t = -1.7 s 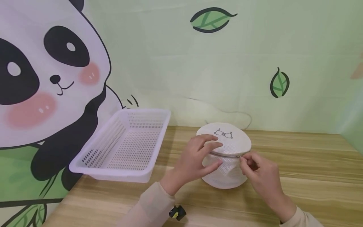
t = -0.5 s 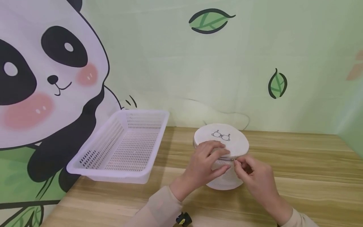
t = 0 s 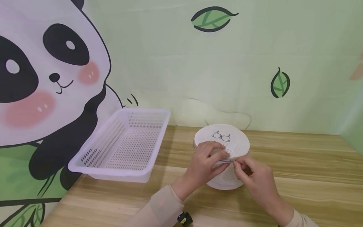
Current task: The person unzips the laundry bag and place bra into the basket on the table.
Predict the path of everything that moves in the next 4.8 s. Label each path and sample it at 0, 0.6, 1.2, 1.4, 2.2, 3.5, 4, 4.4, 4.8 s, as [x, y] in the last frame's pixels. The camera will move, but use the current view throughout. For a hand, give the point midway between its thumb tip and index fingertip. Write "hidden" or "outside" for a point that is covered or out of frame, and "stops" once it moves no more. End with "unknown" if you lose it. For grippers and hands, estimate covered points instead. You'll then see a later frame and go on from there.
left hand: [222, 155] [220, 155] [220, 155] [220, 156] [218, 155] [216, 154] stops
right hand: [231, 162] [230, 163] [229, 163] [230, 163] [232, 161] [235, 157] [236, 157] [238, 156] [240, 154]

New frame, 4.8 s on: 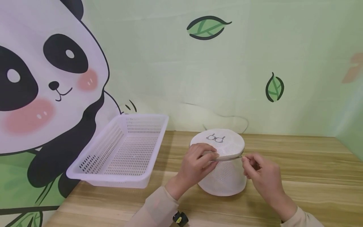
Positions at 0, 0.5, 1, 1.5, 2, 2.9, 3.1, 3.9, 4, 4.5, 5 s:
left hand: [212, 155] [211, 154] [209, 152] [208, 150] [205, 149] [202, 146] [200, 145] [199, 143] [200, 143] [206, 146] [217, 153]

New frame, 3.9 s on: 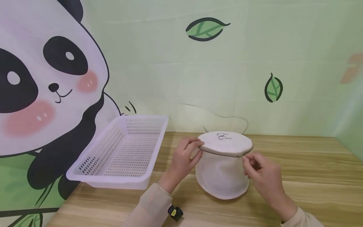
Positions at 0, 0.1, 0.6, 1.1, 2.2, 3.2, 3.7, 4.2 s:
left hand: [199, 144] [200, 144] [206, 146] [217, 153] [224, 154] [222, 156] stops
right hand: [238, 157] [237, 158] [237, 158] [234, 160] [232, 161] [228, 163] stops

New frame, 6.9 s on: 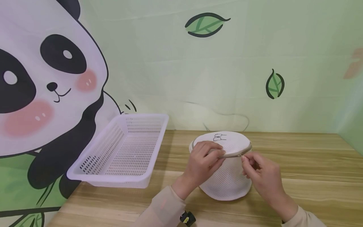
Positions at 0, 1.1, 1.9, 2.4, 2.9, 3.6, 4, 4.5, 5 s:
right hand: [237, 157] [239, 155] [240, 154] [240, 156] [240, 156] [241, 154] [244, 152] stops

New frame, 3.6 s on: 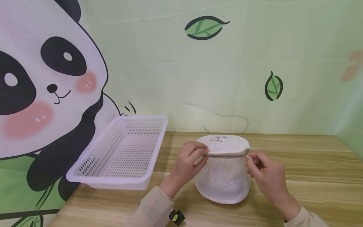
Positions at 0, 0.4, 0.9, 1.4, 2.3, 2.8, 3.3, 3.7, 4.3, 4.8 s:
left hand: [204, 150] [203, 150] [205, 150] [207, 149] [196, 145] [192, 147] [195, 152] stops
right hand: [241, 156] [243, 154] [244, 153] [244, 152] [247, 153] [248, 154] [250, 155] [251, 155] [255, 152] [256, 150]

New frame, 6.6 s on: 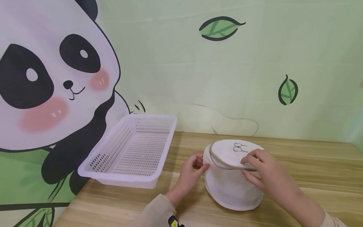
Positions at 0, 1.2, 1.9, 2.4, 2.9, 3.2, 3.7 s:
right hand: [236, 164] [250, 147] [270, 139] [284, 139] [293, 145] [298, 152] [301, 166]

